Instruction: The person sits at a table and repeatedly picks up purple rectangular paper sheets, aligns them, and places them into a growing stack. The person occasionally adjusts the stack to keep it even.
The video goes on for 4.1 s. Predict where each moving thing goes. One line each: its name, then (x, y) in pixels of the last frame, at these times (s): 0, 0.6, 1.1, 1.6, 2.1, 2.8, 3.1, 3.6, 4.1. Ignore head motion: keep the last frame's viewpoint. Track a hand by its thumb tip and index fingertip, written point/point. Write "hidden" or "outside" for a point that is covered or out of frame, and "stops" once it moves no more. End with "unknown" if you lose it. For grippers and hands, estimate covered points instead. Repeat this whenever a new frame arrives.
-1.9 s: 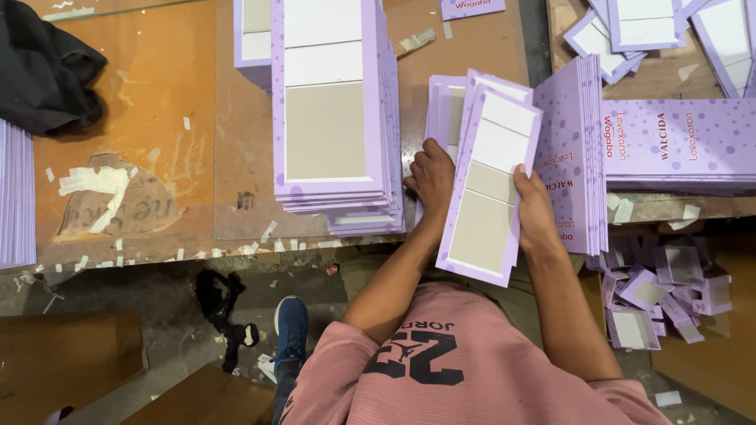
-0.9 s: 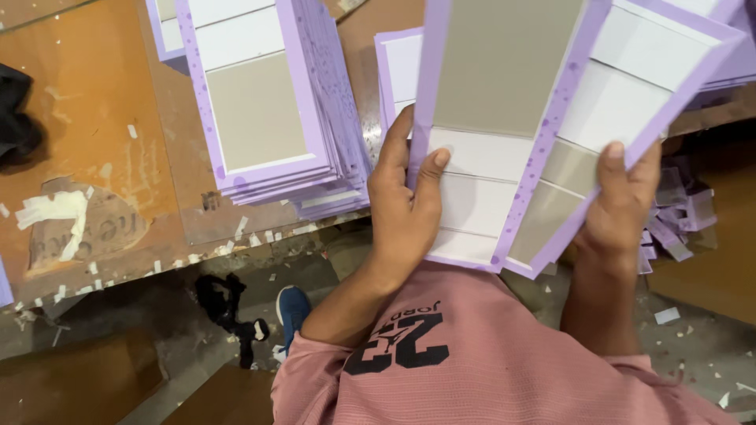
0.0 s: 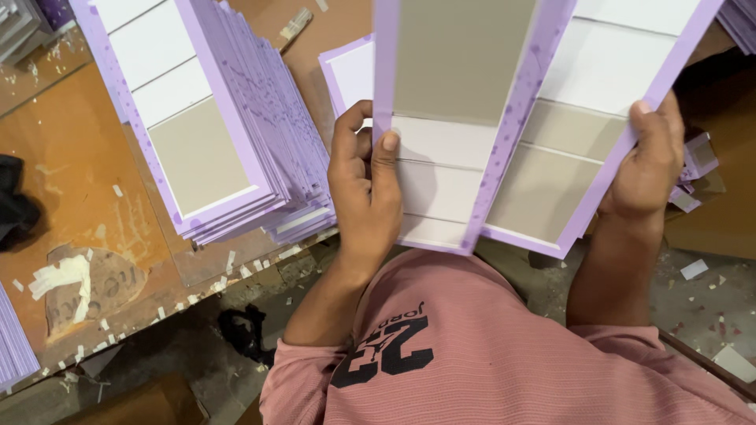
bundle of purple card sheets with white panels: (587, 106) (570, 122) (501, 151) (476, 160) (519, 174) (431, 110) (420, 115) (470, 123) (531, 136)
purple card sheet with grey and white panels: (455, 94) (480, 206) (481, 172) (474, 173) hidden hidden hidden hidden hidden
purple card sheet with grey and white panels: hidden hidden hidden hidden hidden hidden hidden (369, 77) (418, 271)
left hand: (391, 136)/(382, 108) (506, 218)/(522, 211) (514, 163)/(546, 164) (439, 157)/(410, 126) (486, 212)/(486, 180) (389, 144)/(345, 131) (392, 147)/(352, 138) (364, 148)/(355, 138) (369, 283)/(403, 248)
right hand: (643, 105)/(627, 67) (607, 115)/(620, 71) (547, 155)/(531, 137) (507, 177)/(502, 143) (533, 196)/(523, 185) (452, 112)/(428, 114) (435, 108)/(410, 118) (487, 129)/(475, 126) (552, 137)/(538, 125)

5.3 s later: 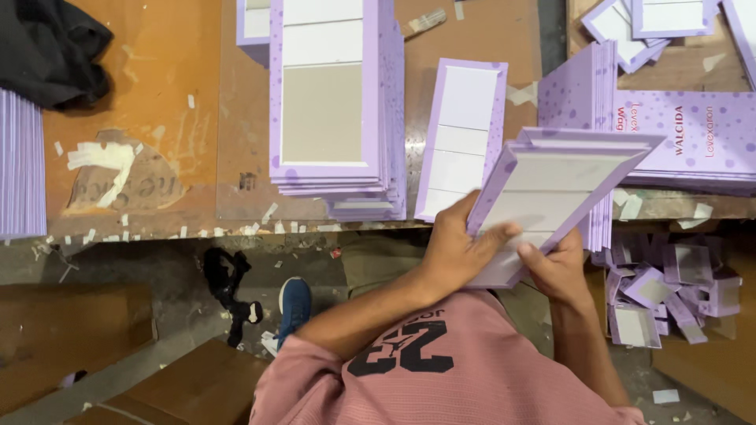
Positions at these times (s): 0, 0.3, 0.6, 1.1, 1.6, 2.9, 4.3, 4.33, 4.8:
bundle of purple card sheets with white panels: (549, 203) (503, 236) (563, 222) (483, 132) (476, 136) (498, 146) stops
left hand: (519, 225)/(510, 202) (503, 252)/(496, 226) (479, 233)/(473, 223) (475, 160)/(436, 136) (479, 141)/(438, 140) (488, 183)/(473, 139) (494, 171)/(465, 161) (494, 172)/(465, 162) (484, 176)/(466, 157)
right hand: (531, 243)/(528, 211) (533, 265)/(536, 245) (590, 232)/(588, 228) (481, 159)/(500, 144) (481, 167)/(492, 156) (498, 146)/(510, 116) stops

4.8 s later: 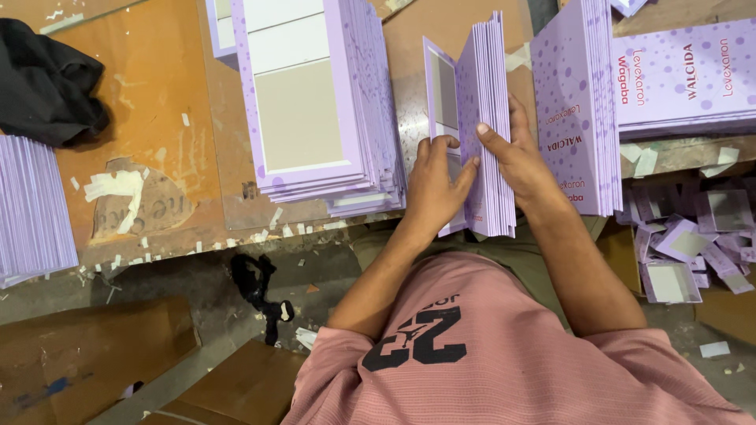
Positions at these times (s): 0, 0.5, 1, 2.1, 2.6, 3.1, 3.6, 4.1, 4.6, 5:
left hand: (473, 161)/(453, 144) (479, 165)/(452, 141) (475, 168)/(448, 141) (459, 159)/(439, 127) (478, 171)/(442, 146) (480, 172)/(445, 150) (444, 165)/(437, 144) (478, 171)/(453, 162) (480, 172)/(451, 155) (465, 168)/(441, 144)

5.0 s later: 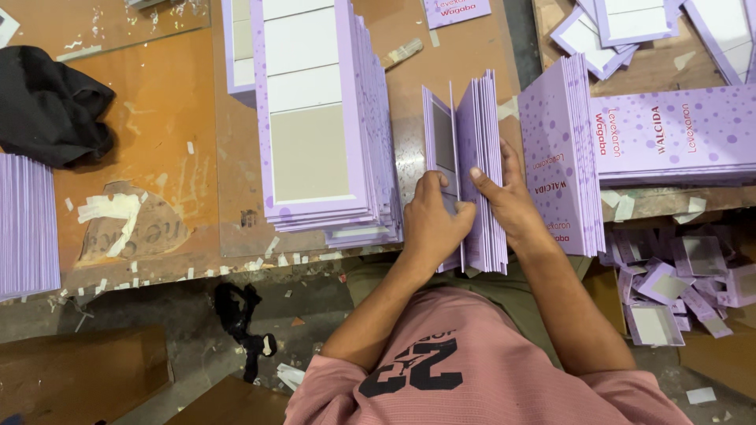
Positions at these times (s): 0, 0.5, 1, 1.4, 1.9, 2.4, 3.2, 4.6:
left hand: (462, 202)/(441, 180) (437, 199)/(434, 177) (473, 199)/(440, 175) (470, 199)/(438, 173) (452, 198)/(436, 172) (479, 205)/(449, 200) (463, 205)/(447, 188) (471, 205)/(453, 183)
right hand: (472, 171)/(494, 138) (472, 170)/(495, 138) (470, 170)/(495, 140) (470, 171)/(494, 139) (472, 170)/(496, 138) (472, 171)/(496, 139) (470, 172)/(494, 138) (489, 164)/(490, 144)

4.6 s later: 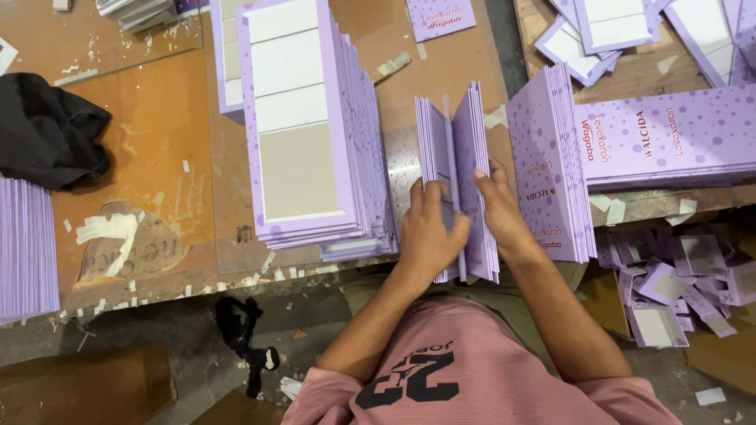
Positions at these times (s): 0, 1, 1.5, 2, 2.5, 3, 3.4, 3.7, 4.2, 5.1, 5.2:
left hand: (462, 213)/(444, 191) (476, 215)/(454, 190) (476, 214)/(451, 197) (469, 217)/(450, 195) (469, 214)/(447, 198) (477, 223)/(448, 201) (468, 220)/(451, 195) (460, 211)/(453, 186) (483, 222)/(455, 196) stops

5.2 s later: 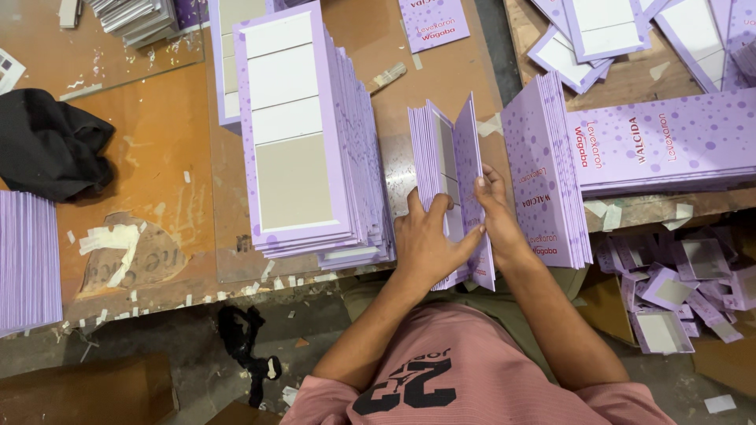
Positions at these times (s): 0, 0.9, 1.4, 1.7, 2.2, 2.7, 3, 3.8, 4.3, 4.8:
bundle of purple card sheets with white panels: (452, 191) (446, 190) (439, 194) (490, 162) (495, 198) (441, 162) stops
stack of purple dotted printed cards: (546, 171) (546, 171) (546, 171) (546, 171) (546, 171) (546, 171) (546, 171) (557, 160) (567, 153) (573, 153)
left hand: (479, 232)/(449, 205) (441, 225)/(436, 188) (451, 218)/(408, 176) (463, 221)/(433, 177) (465, 223)/(443, 192) (447, 190)/(428, 186) (455, 196)/(423, 177) (553, 185)/(523, 164) (552, 182)/(526, 163) (554, 182)/(530, 164)
right hand: (480, 179)/(476, 166) (479, 179)/(476, 169) (463, 199)/(459, 186) (489, 188)/(502, 163) (471, 223)/(503, 183) (463, 187)/(481, 169) (461, 196)/(480, 181) (572, 199)/(582, 188) (564, 204)/(581, 182) (564, 205)/(582, 180)

